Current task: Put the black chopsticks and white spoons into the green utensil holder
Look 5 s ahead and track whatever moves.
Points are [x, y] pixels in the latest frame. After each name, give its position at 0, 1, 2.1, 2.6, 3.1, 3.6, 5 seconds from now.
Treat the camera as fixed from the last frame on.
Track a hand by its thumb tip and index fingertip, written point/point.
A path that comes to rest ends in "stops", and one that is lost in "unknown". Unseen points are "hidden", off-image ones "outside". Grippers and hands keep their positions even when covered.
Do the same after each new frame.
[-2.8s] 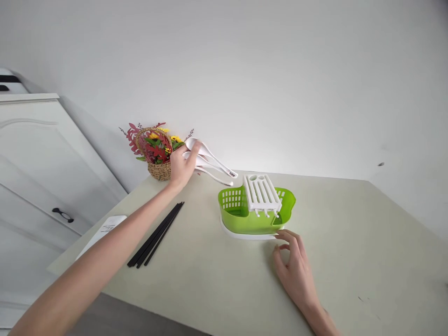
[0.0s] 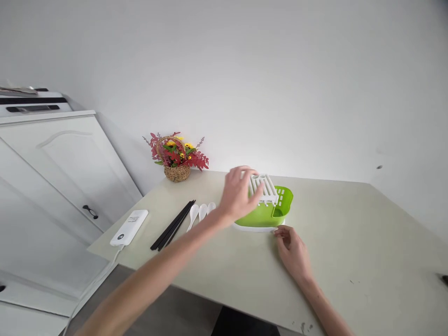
green utensil holder: [265, 208] [206, 183] [197, 186] stops
left hand: [261, 185]/[257, 177] [203, 173]/[206, 161] [239, 258]/[238, 271] [238, 259]/[237, 271] [235, 255]/[237, 258] [234, 254]/[236, 257] [175, 250]/[179, 255]
right hand: [278, 236]/[277, 231] [280, 237]/[278, 231] [266, 267]/[266, 244] unknown

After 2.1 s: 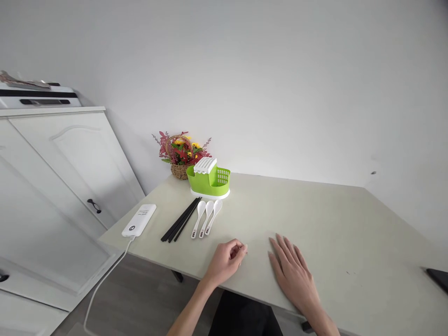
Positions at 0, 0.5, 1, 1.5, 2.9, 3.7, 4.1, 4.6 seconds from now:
left hand: [248, 247]/[246, 259] [247, 248]/[245, 259] [244, 244]/[245, 248] [243, 244]/[244, 248] [188, 238]/[191, 244] [172, 222]/[170, 223] [176, 218]/[174, 221] [177, 213]/[176, 214]

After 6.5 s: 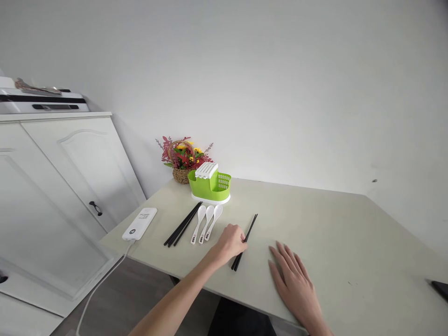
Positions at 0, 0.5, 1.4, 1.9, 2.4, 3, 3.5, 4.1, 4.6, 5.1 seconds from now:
bunch of black chopsticks: [183, 225] [183, 225] [185, 223] [182, 221] [174, 216] [227, 238] [243, 241] [262, 244] [261, 247] [261, 247]
pair of black chopsticks: [244, 243] [202, 218] hidden hidden hidden hidden hidden hidden hidden hidden
left hand: [242, 247]/[245, 253] [201, 223]/[204, 228] [190, 222]/[183, 223] [184, 230]/[184, 222] [168, 229]/[174, 224] [222, 249]/[225, 247] unknown

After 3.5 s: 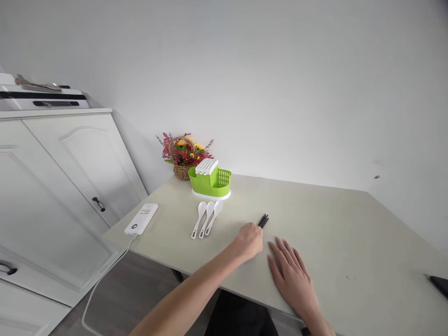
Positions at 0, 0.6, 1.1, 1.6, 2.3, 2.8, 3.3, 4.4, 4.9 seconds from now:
bunch of white spoons: [206, 217] [206, 217] [206, 217] [210, 213] [232, 214] [294, 229] [296, 244] [289, 244] [295, 241]
bunch of black chopsticks: [242, 236] [261, 239] [260, 243] stops
right hand: [271, 261]/[270, 243] [271, 261]/[270, 243] [270, 261]/[270, 242] [270, 261]/[270, 241] [275, 257]/[276, 240] [287, 222]/[293, 215] [296, 226]/[293, 214] [294, 224]/[293, 221] [320, 235]/[321, 234]

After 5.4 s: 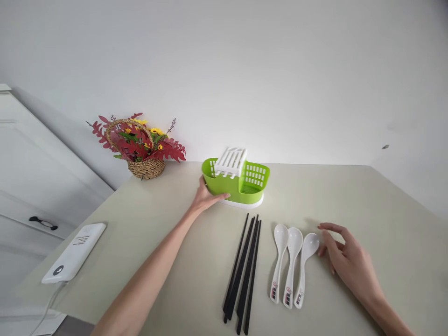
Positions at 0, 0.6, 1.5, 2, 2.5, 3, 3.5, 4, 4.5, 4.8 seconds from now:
green utensil holder: [219, 181] [278, 187] [281, 189] [276, 193] stops
pair of black chopsticks: hidden hidden hidden hidden [224, 272] [200, 253] [201, 236] [197, 228] [205, 236] [236, 259]
right hand: [322, 231]/[319, 228] [316, 199]/[311, 188] [312, 198]/[305, 190] [329, 211]/[325, 200] [342, 244]/[334, 227] [342, 259]/[337, 240] [341, 260]/[337, 241] [342, 261]/[337, 245] [340, 266]/[333, 249] [280, 312]/[267, 264]

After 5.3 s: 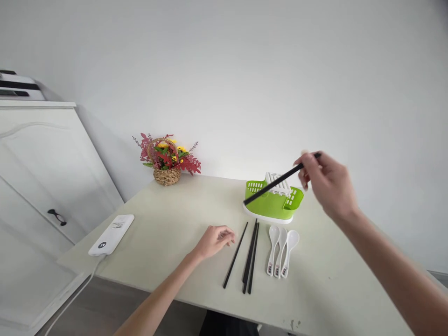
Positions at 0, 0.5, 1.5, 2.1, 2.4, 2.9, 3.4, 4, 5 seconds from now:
pair of black chopsticks: [282, 178] [262, 175] stops
pair of black chopsticks: [236, 255] [236, 255] [236, 255] [242, 255] [243, 255] [244, 256] [234, 252] [233, 215] [233, 227]
left hand: [236, 234]/[236, 240] [224, 216]/[225, 226] [233, 232]/[227, 241] [250, 245]/[243, 244] [252, 245]/[244, 244] [247, 249]/[243, 250] [232, 253]/[236, 254] [228, 222]/[229, 226] [231, 235]/[232, 240]
right hand: [300, 156]/[293, 169] [262, 157]/[267, 167] [270, 213]/[266, 212] [302, 248]/[291, 247] [307, 253]/[295, 250] [310, 263]/[297, 258] [305, 268]/[297, 269] [266, 238]/[260, 240] [228, 214]/[229, 218]

